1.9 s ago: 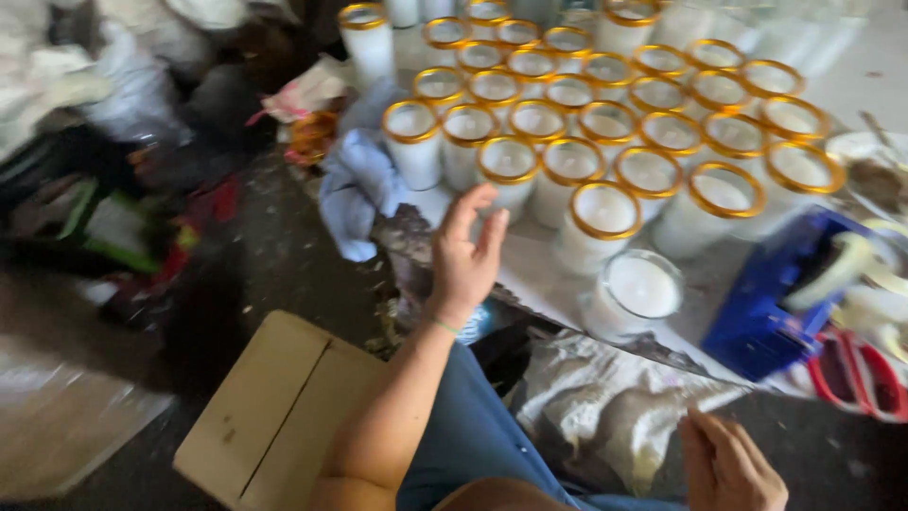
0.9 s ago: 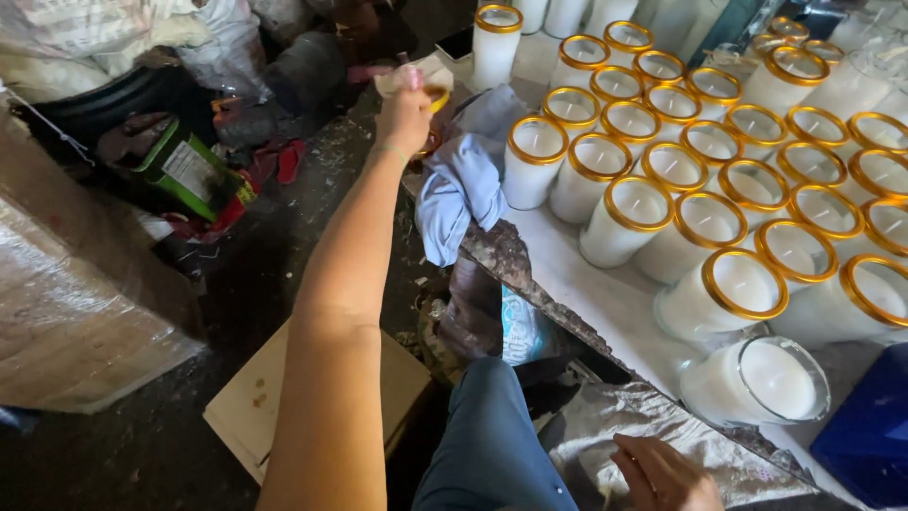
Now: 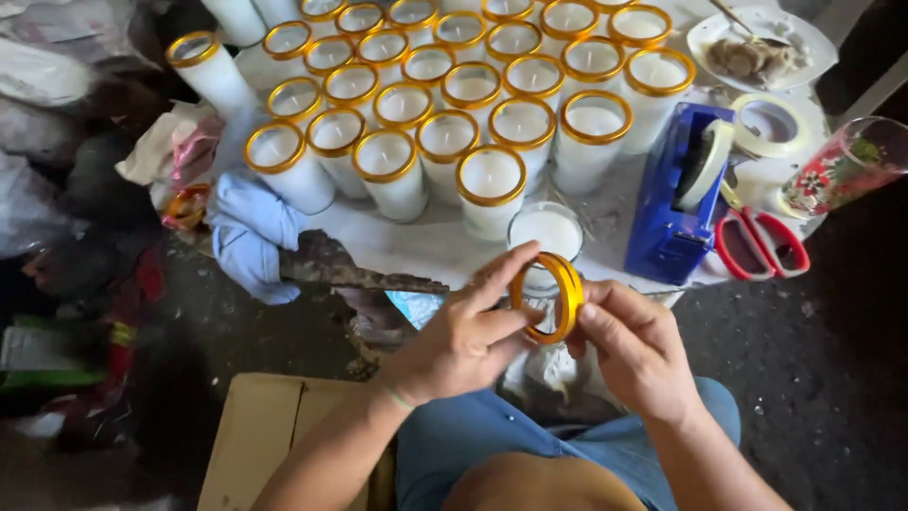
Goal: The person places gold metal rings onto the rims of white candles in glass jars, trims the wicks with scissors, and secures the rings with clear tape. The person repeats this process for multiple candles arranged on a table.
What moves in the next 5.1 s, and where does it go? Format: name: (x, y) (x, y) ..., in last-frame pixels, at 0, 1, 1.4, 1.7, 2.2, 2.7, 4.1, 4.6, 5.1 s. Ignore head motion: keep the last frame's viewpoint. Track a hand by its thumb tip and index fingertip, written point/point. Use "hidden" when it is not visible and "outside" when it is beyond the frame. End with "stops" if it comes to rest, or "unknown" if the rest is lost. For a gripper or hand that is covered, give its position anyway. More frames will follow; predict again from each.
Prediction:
white candle in glass jar: (543, 238) (543, 238) (552, 246) (556, 243) (560, 244) (560, 249) (560, 249) (576, 241) (559, 245)
gold metal ring: (555, 297) (560, 222) (557, 233) (559, 234) (563, 232) (564, 235) (564, 235) (576, 234) (561, 238)
gold metal ring: (541, 299) (400, 128) stops
left hand: (533, 329)/(533, 323) (510, 257)/(487, 192) (555, 279)/(529, 210) (559, 276)/(532, 209) (586, 282)/(511, 212) (679, 281)/(681, 265) (504, 243)/(515, 232) (613, 264)/(537, 204) (586, 278)/(543, 199)
right hand: (586, 310)/(563, 307) (571, 259)/(563, 242) (574, 258)/(547, 258) (574, 260)/(576, 216) (699, 232)/(711, 206) (743, 239)/(784, 224) (665, 313)/(673, 302) (642, 348)/(661, 317) (638, 253)/(641, 239)

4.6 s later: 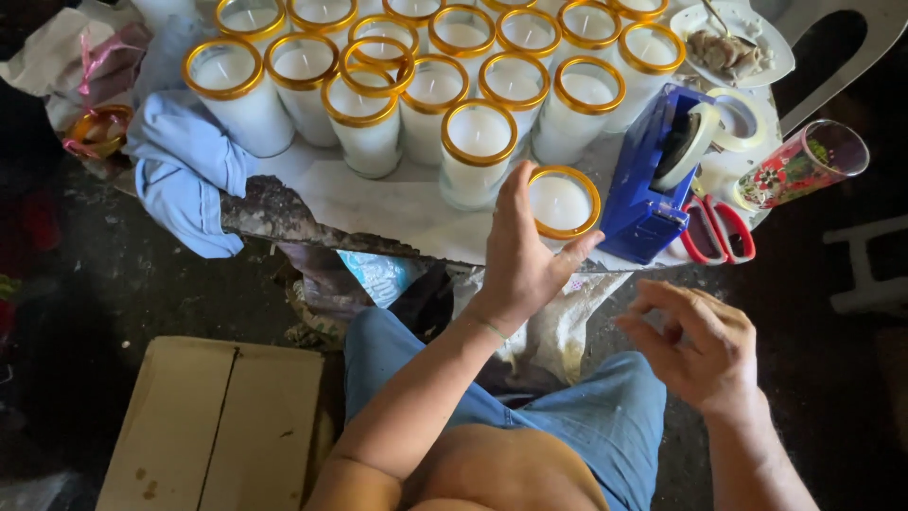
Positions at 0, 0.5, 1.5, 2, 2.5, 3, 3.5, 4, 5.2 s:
white candle in glass jar: (559, 210) (543, 213) (531, 221) (518, 221) (516, 221) (518, 218) (523, 222) (547, 210) (546, 211)
gold metal ring: (562, 202) (547, 204) (536, 214) (523, 217) (521, 214) (523, 207) (526, 213) (556, 197) (553, 196)
left hand: (598, 234)/(529, 165) (570, 247)/(538, 159) (559, 255)/(526, 161) (547, 256)/(505, 165) (541, 264)/(510, 167) (524, 279)/(501, 167) (533, 265)/(513, 167) (552, 253)/(513, 198) (659, 230)/(662, 248)
right hand: (618, 319)/(641, 289) (623, 226)/(629, 211) (621, 260)/(618, 266) (538, 256)/(543, 244) (580, 224)/(587, 224) (562, 225)/(568, 201) (570, 205)/(560, 182) (700, 202)/(709, 196) (598, 390)/(612, 400)

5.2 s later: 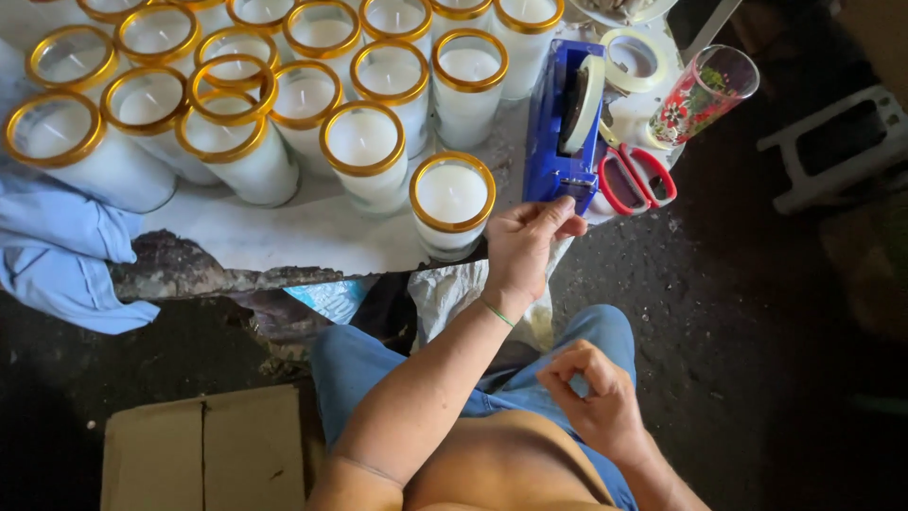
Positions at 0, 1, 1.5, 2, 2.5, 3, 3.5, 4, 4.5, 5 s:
white candle in glass jar: (451, 207) (451, 207) (451, 207) (451, 207) (451, 207) (441, 212) (420, 210) (419, 218) (399, 229) (390, 241)
gold metal ring: (453, 192) (453, 192) (453, 192) (453, 192) (453, 192) (442, 200) (421, 197) (421, 212) (399, 223) (389, 231)
left hand: (569, 199)/(577, 215) (555, 265)/(557, 274) (538, 281)/(533, 248) (375, 232)/(381, 230) (390, 203)/(380, 189) (464, 246)/(391, 178) (414, 256)/(365, 181) (454, 251)/(381, 168) (433, 263)/(349, 184) (413, 293)/(356, 184)
right hand: (544, 372)/(558, 380) (565, 199)/(574, 171) (546, 274)/(529, 233) (561, 307)/(578, 263) (545, 286)/(552, 252) (544, 283)/(569, 241) (480, 240)/(457, 193) (484, 223)/(481, 218) (453, 261)/(456, 257) (409, 246)/(416, 183)

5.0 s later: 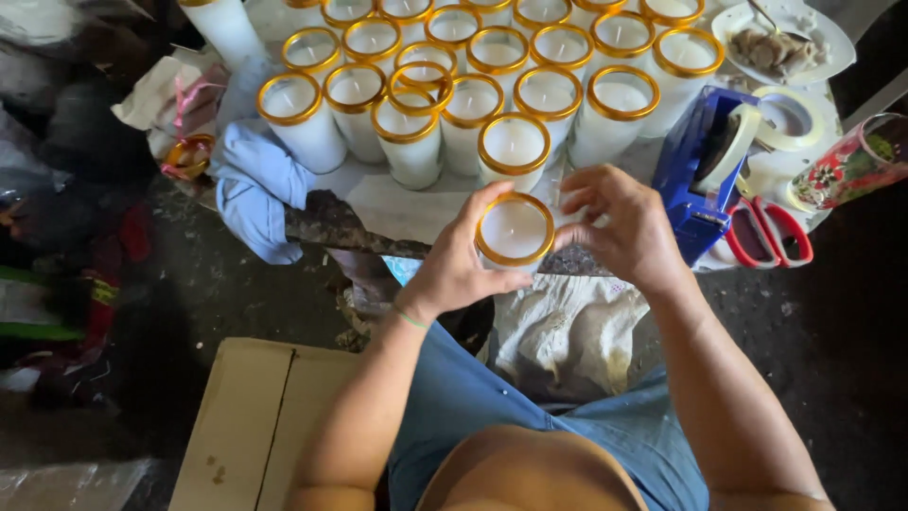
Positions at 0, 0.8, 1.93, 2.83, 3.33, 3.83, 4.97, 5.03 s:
white candle in glass jar: (514, 237) (446, 190) hidden (450, 177) stops
gold metal ring: (515, 229) (445, 175) hidden (449, 160) stops
gold metal ring: (420, 88) (420, 88) (438, 145) hidden hidden hidden (690, 257) (677, 236)
white candle in glass jar: hidden hidden outside outside outside outside (584, 218) (590, 218)
left hand: (531, 283)/(506, 180) (455, 232)/(412, 190) (445, 176)/(450, 177) outside outside outside (569, 242)/(557, 225) (581, 242)/(571, 201)
right hand: (539, 241)/(559, 187) (521, 235)/(522, 218) (554, 238)/(540, 213) unknown

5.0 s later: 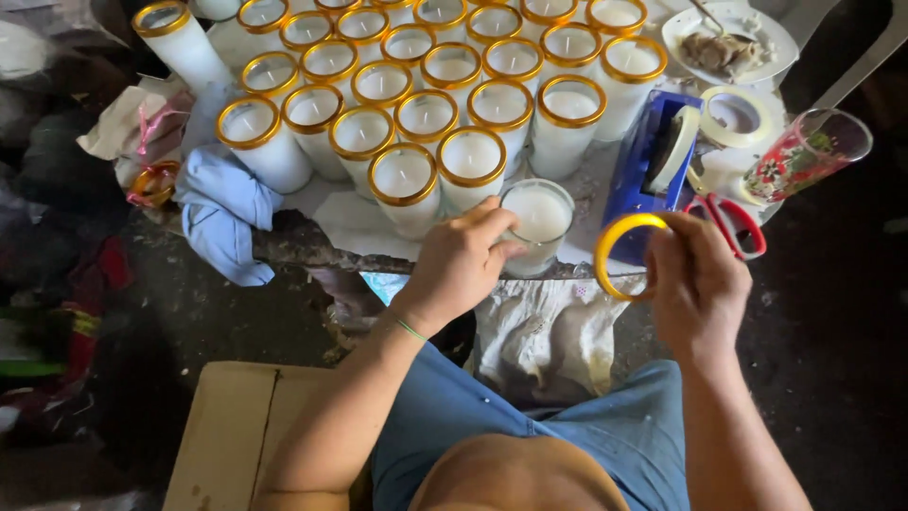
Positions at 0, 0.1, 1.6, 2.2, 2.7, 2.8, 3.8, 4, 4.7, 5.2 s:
gold metal ring: (634, 257) (620, 238) (553, 209) stops
white candle in glass jar: (533, 224) (538, 224) (547, 227) (550, 226) (550, 226) (550, 226) (550, 226) (550, 226) (550, 226) (556, 216)
left hand: (521, 249)/(506, 233) (531, 248)/(517, 209) (549, 244)/(537, 173) (580, 290)/(561, 252) (599, 278)/(644, 261) (600, 278)/(638, 271) (600, 303)/(603, 272) (584, 289)/(586, 281) (510, 203)/(509, 195) (592, 232)/(522, 179)
right hand: (660, 233)/(650, 223) (641, 212)/(634, 203) (576, 233)/(585, 196) (688, 198)/(695, 181) (603, 451)/(608, 451) (637, 366)/(642, 355) (633, 281)/(630, 236) (604, 296)/(595, 258) (650, 286)/(662, 261) (623, 327)/(642, 305)

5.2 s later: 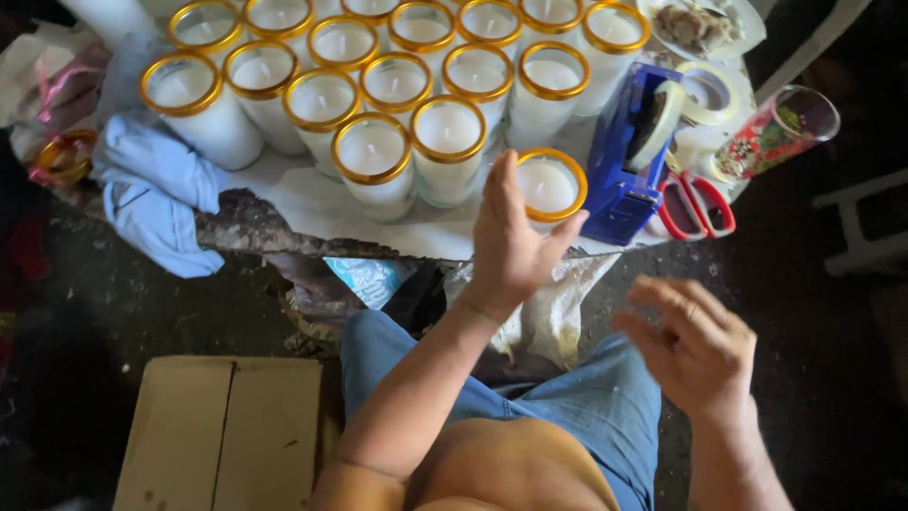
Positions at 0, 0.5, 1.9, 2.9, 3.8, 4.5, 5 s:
gold metal ring: (548, 185) (539, 197) (508, 199) (517, 200) (347, 220) (234, 131) (227, 122)
white candle in glass jar: (545, 196) (535, 206) (505, 209) (514, 210) (355, 235) (246, 155) (241, 147)
left hand: (582, 213)/(512, 155) (554, 249)/(524, 149) (534, 242)/(488, 171) (549, 246)/(502, 158) (400, 261)/(326, 203) (288, 169)/(194, 154) (276, 161)/(164, 141)
right hand: (616, 311)/(638, 289) (599, 202)/(576, 175) (572, 254)/(572, 253) (550, 214)/(554, 178) (562, 269)/(570, 213) (511, 229)/(513, 200) (500, 228)/(511, 206)

